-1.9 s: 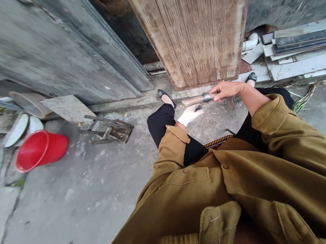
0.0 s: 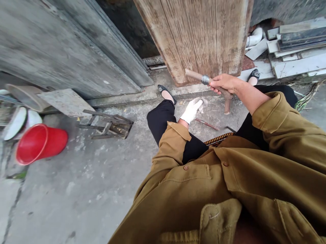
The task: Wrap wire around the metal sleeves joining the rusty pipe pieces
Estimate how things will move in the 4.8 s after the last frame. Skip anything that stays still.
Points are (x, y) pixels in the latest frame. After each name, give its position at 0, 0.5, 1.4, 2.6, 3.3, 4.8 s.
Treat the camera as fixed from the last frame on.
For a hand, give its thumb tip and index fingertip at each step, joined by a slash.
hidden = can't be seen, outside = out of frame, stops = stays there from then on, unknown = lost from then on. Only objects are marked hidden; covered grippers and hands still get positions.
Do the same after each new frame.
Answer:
bent rusty pipe with wire-wrapped sleeve: (211, 83) (220, 111) (217, 104) (221, 114) (221, 105) (218, 97)
short thin rusty pipe piece: (207, 124) (213, 109) (211, 115) (211, 119) (212, 125) (190, 109)
left hand: (205, 99)/(206, 105) (211, 110)/(208, 111) (204, 101)/(208, 99) (203, 109)/(206, 109) (208, 107)/(205, 110) (202, 85)/(199, 89)
right hand: (204, 84)/(211, 88) (222, 118)/(225, 113) (220, 109)/(223, 107) (227, 118)/(226, 116) (227, 108)/(225, 106) (223, 101)/(224, 99)

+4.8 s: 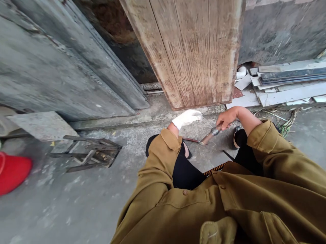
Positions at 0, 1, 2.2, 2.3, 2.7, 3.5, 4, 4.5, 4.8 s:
bent rusty pipe with wire-wrapped sleeve: (218, 128) (224, 89) (218, 119) (219, 109) (218, 108) (218, 109) (221, 117) (222, 128) (219, 115)
short thin rusty pipe piece: (192, 140) (193, 141) (198, 138) (197, 138) (198, 135) (208, 137) (201, 134) (205, 143) (203, 133)
left hand: (203, 119)/(200, 121) (208, 115)/(210, 118) (207, 119)/(206, 121) (208, 118)/(207, 121) (211, 126)/(210, 129) (210, 124)/(209, 127) (208, 119)/(206, 122) (209, 124)/(206, 125) (210, 120)/(207, 124)
right hand: (223, 133)/(224, 130) (222, 90)/(222, 93) (221, 127)/(222, 124) (221, 116)/(222, 114) (220, 112)/(220, 110) (220, 114)/(221, 112) (225, 123)/(224, 121) (226, 134)/(228, 130) (223, 121)/(223, 119)

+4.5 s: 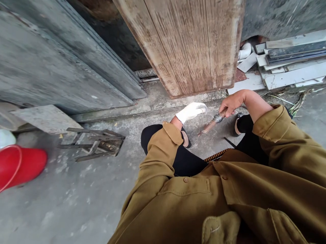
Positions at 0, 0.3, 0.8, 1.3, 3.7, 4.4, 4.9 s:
bent rusty pipe with wire-wrapped sleeve: (221, 115) (218, 100) (221, 113) (216, 96) (215, 94) (216, 111) (220, 101)
short thin rusty pipe piece: (204, 131) (201, 121) (213, 133) (210, 118) (199, 119) (208, 128) (203, 127)
left hand: (207, 110)/(204, 113) (208, 107)/(205, 111) (209, 108)/(205, 112) (208, 106)/(205, 110) (207, 105)/(206, 110) (197, 97)/(196, 103) (208, 110)/(207, 113)
right hand: (226, 121)/(228, 117) (221, 107)/(222, 105) (224, 115)/(226, 113) (218, 102)/(218, 101) (218, 101)/(218, 100) (220, 118)/(221, 114) (219, 106)/(222, 103)

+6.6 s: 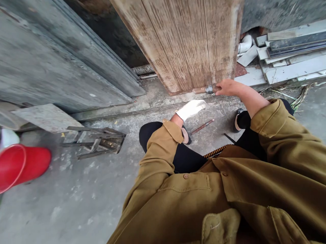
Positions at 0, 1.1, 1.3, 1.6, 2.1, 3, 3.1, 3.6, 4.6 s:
bent rusty pipe with wire-wrapped sleeve: (214, 89) (218, 106) (213, 100) (219, 75) (216, 100) (216, 101) (214, 89) (218, 108) (216, 103)
short thin rusty pipe piece: (203, 126) (205, 129) (205, 127) (206, 127) (209, 126) (210, 123) (210, 123) (213, 120) (209, 117)
left hand: (206, 106)/(205, 110) (202, 102)/(201, 105) (204, 98)/(202, 103) (210, 101)/(206, 106) (204, 98)/(203, 102) (200, 94)/(197, 99) (205, 99)/(202, 103) stops
right hand: (216, 97)/(219, 95) (220, 109)/(217, 105) (214, 102)/(215, 98) (214, 81)/(219, 81) (220, 107)/(221, 102) (219, 108)/(222, 103) (214, 97)/(218, 95) (222, 113)/(225, 109) (219, 112)/(223, 107)

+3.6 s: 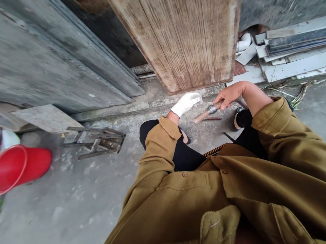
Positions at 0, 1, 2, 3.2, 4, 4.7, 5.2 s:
bent rusty pipe with wire-wrapped sleeve: (216, 106) (214, 102) (215, 71) (218, 98) (214, 82) (211, 77) (213, 94)
short thin rusty pipe piece: (211, 119) (207, 116) (205, 111) (209, 108) (209, 113) (201, 115) (203, 114)
left hand: (203, 99)/(201, 102) (202, 98)/(199, 102) (208, 100)/(205, 105) (209, 105)/(206, 109) (210, 105)/(208, 109) (212, 109)/(209, 112) (205, 105)/(204, 108)
right hand: (221, 111)/(223, 108) (217, 110)/(221, 105) (211, 80)/(218, 80) (221, 102)/(222, 100) (214, 91)/(217, 90) (209, 86)/(213, 87) (218, 104)/(218, 101)

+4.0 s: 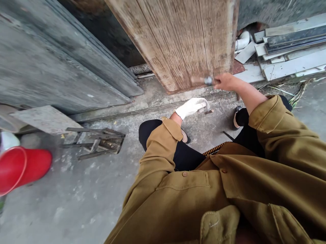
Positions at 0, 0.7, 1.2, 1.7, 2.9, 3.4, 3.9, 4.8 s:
bent rusty pipe with wire-wrapped sleeve: (212, 81) (210, 76) (212, 93) (214, 88) (210, 96) (217, 81) (211, 73) (213, 90)
short thin rusty pipe piece: (208, 113) (200, 114) (202, 113) (203, 108) hidden (199, 122) (201, 127) (195, 128)
left hand: (209, 104)/(207, 108) (211, 108)/(209, 111) (204, 104)/(203, 108) (201, 97)/(199, 102) unknown
right hand: (213, 90)/(216, 89) (208, 85)/(212, 86) (217, 103)/(217, 100) (217, 95)/(220, 93) (217, 101)/(220, 101) (218, 87)/(220, 84) (207, 78)/(212, 83) (214, 98)/(216, 94)

